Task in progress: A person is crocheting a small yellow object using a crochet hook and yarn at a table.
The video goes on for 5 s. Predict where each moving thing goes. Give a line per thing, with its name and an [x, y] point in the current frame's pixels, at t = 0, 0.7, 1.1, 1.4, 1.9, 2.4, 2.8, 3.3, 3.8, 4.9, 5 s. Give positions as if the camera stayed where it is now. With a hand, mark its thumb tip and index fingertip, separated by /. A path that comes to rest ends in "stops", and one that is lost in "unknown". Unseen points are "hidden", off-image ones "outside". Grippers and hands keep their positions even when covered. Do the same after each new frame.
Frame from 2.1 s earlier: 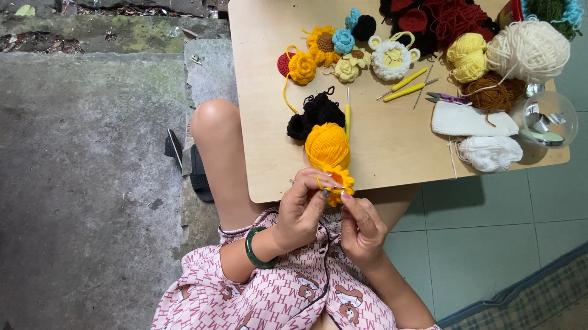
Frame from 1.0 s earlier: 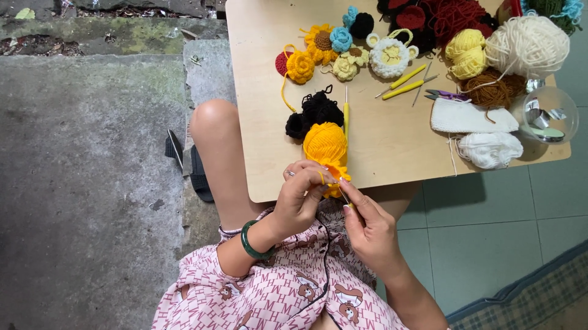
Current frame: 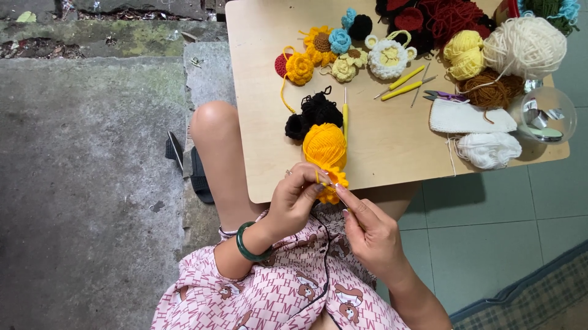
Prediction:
small yellow crochet piece: [333, 183] [327, 174] [337, 179] [332, 181] [333, 185] [336, 183] [334, 189] [330, 193] [327, 194] [332, 190] [338, 181]
yellow-handled crochet hook: [350, 210] [353, 207] [353, 201] [352, 204] [353, 205] [350, 202] [350, 207] [352, 212] [351, 212] [354, 208] [359, 219]
left hand: [319, 183]/[325, 182] [321, 194]/[337, 195] [329, 185]/[334, 185] [326, 183]/[327, 186] [328, 186]/[328, 189] [335, 188]/[337, 189] [341, 201]/[344, 178] [337, 208]/[344, 178] [329, 205]/[338, 178] [331, 201]/[349, 186] [333, 190]/[349, 184]
right hand: [348, 214]/[340, 188] [348, 209]/[346, 184] [349, 200]/[349, 178] [344, 201]/[345, 183] [346, 203]/[342, 178] [347, 201]/[343, 178] [347, 207]/[349, 184] [352, 215]/[365, 197] [350, 214]/[353, 201] [354, 207]/[344, 190] [357, 203]/[347, 186]

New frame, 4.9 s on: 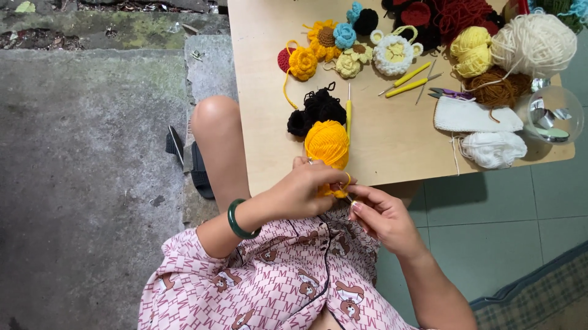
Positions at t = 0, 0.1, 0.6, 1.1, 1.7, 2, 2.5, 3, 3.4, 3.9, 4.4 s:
small yellow crochet piece: [334, 189] [341, 179] [336, 191] [331, 200] [338, 205] [336, 201] [339, 191] [340, 167] [329, 166] [317, 154] [309, 166]
yellow-handled crochet hook: [356, 207] [361, 218] [363, 203] [365, 210] [367, 205] [378, 188] [373, 181] [355, 183] [361, 200] [325, 186] [335, 207]
left hand: [333, 199]/[352, 184] [336, 188]/[352, 183] [345, 203]/[354, 168] [334, 204]/[349, 176] [343, 214]/[356, 192] [343, 190]/[348, 191] [329, 182]/[336, 181] [329, 181]/[332, 182] [328, 183]/[329, 186] [303, 166]/[307, 171] [300, 177]/[309, 176]
right hand: [357, 206]/[347, 188] [359, 202]/[350, 184] [356, 205]/[354, 188] [365, 211]/[360, 208] [364, 208]/[367, 199] [367, 190]/[364, 182] [328, 201]/[332, 179] [335, 187]/[343, 183] [328, 192]/[337, 185] outside outside/[439, 327]

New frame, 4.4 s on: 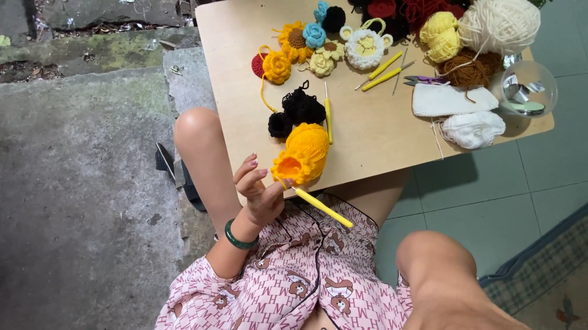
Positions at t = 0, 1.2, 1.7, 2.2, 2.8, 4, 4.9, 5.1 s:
small yellow crochet piece: [291, 169] [301, 170] [310, 171] [321, 172] [351, 146] [319, 182] [314, 189] [312, 191]
yellow-handled crochet hook: [321, 206] [327, 157] [334, 166] [338, 165] hidden [340, 172] [330, 177] [327, 179]
left hand: [283, 181]/[291, 178] [299, 151]/[310, 152] [306, 157]/[319, 147] [302, 167]/[315, 158] [332, 224]/[333, 220] [311, 174]/[313, 179] [312, 180]/[314, 185] [312, 183]/[314, 186]
right hand: outside/[418, 314] [324, 159]/[317, 152] [317, 179]/[313, 143] [327, 176]/[332, 169] [347, 159]/[357, 158] [336, 177]/[325, 170] [328, 183]/[323, 177] [324, 183]/[321, 182]

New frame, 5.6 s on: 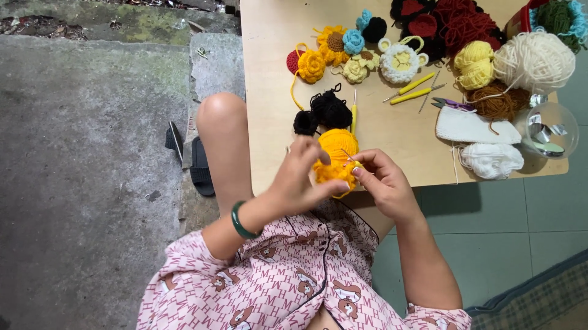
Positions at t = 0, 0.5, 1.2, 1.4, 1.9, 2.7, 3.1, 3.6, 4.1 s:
small yellow crochet piece: [336, 173] [346, 179] [345, 180] [346, 188] [339, 190] [340, 186] [339, 168] [337, 180] [344, 178]
yellow-handled crochet hook: [357, 166] [353, 189] [355, 189] [353, 190] [359, 193] [367, 194] [368, 195] [363, 188] [363, 192]
left hand: [346, 186]/[325, 165] [340, 191]/[335, 189] [339, 193]/[335, 169] [334, 194]/[337, 173] [335, 186]/[342, 172] [345, 196]/[356, 178] [349, 184]/[361, 167] [340, 190]/[346, 166] [338, 188]/[348, 171]
right hand: [355, 170]/[349, 158] [355, 193]/[348, 180] [358, 191]/[352, 179] [357, 191]/[350, 179] [356, 196]/[349, 182] [365, 198]/[358, 183] [374, 188]/[365, 171] [367, 190]/[360, 170] [362, 202]/[354, 189]

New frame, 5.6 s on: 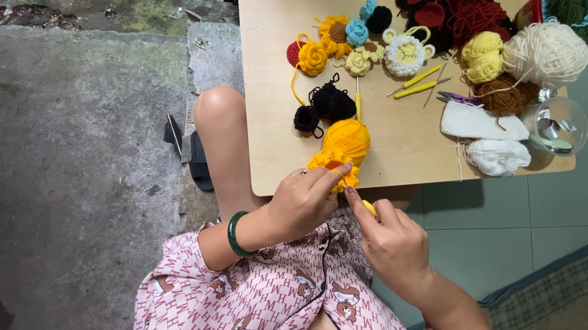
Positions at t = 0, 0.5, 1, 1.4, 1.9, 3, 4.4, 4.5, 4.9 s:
small yellow crochet piece: [333, 171] [331, 160] [336, 173] [339, 178] [338, 181] [349, 176] [344, 164] [343, 159] [345, 150]
yellow-handled crochet hook: [368, 207] [363, 190] [358, 192] hidden hidden [376, 194] [375, 201] [374, 198] [364, 189]
left hand: [327, 187]/[346, 166] [342, 175]/[345, 165] [336, 179]/[339, 158] [331, 181]/[342, 169] [344, 191]/[358, 169] [353, 189]/[358, 160] [340, 180]/[350, 161] [337, 175]/[353, 157] [348, 173]/[360, 152]
right hand: [382, 219]/[350, 190] [357, 186]/[351, 170] [359, 192]/[349, 183] [374, 202]/[350, 186] [379, 209]/[355, 186] [379, 201]/[369, 178] [382, 207]/[355, 185] [379, 204]/[355, 183] [367, 195]/[363, 178]

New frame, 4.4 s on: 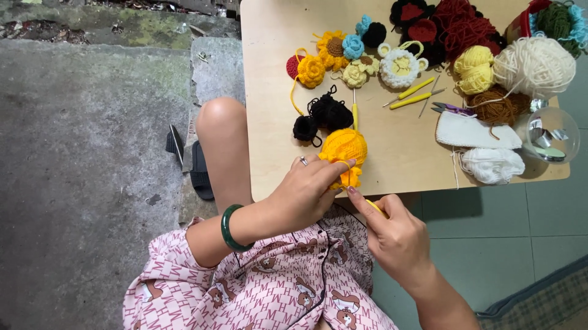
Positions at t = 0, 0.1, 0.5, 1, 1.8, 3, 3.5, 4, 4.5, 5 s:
small yellow crochet piece: [342, 171] [341, 166] [342, 157] [348, 169] [337, 153] [335, 187] [332, 172] [329, 196] [324, 200] [333, 200]
yellow-handled crochet hook: [373, 206] [371, 204] [362, 195] [354, 193] hidden [361, 197] [358, 196] [356, 203] [363, 211] [360, 211]
left hand: [338, 186]/[348, 168] [335, 181]/[351, 163] [346, 179]/[357, 158] [348, 183]/[348, 159] [338, 174]/[350, 164] [346, 199]/[350, 168] [346, 192]/[362, 180] [335, 199]/[347, 176] [328, 200]/[346, 183] [336, 203]/[353, 181]
right hand: [380, 212]/[353, 191] [377, 210]/[352, 189] [364, 201]/[360, 184] [354, 193]/[356, 185] [364, 201]/[349, 180] [360, 200]/[352, 182] [357, 194]/[353, 186] [354, 203]/[355, 200] [362, 215]/[360, 210] [361, 211]/[355, 193]

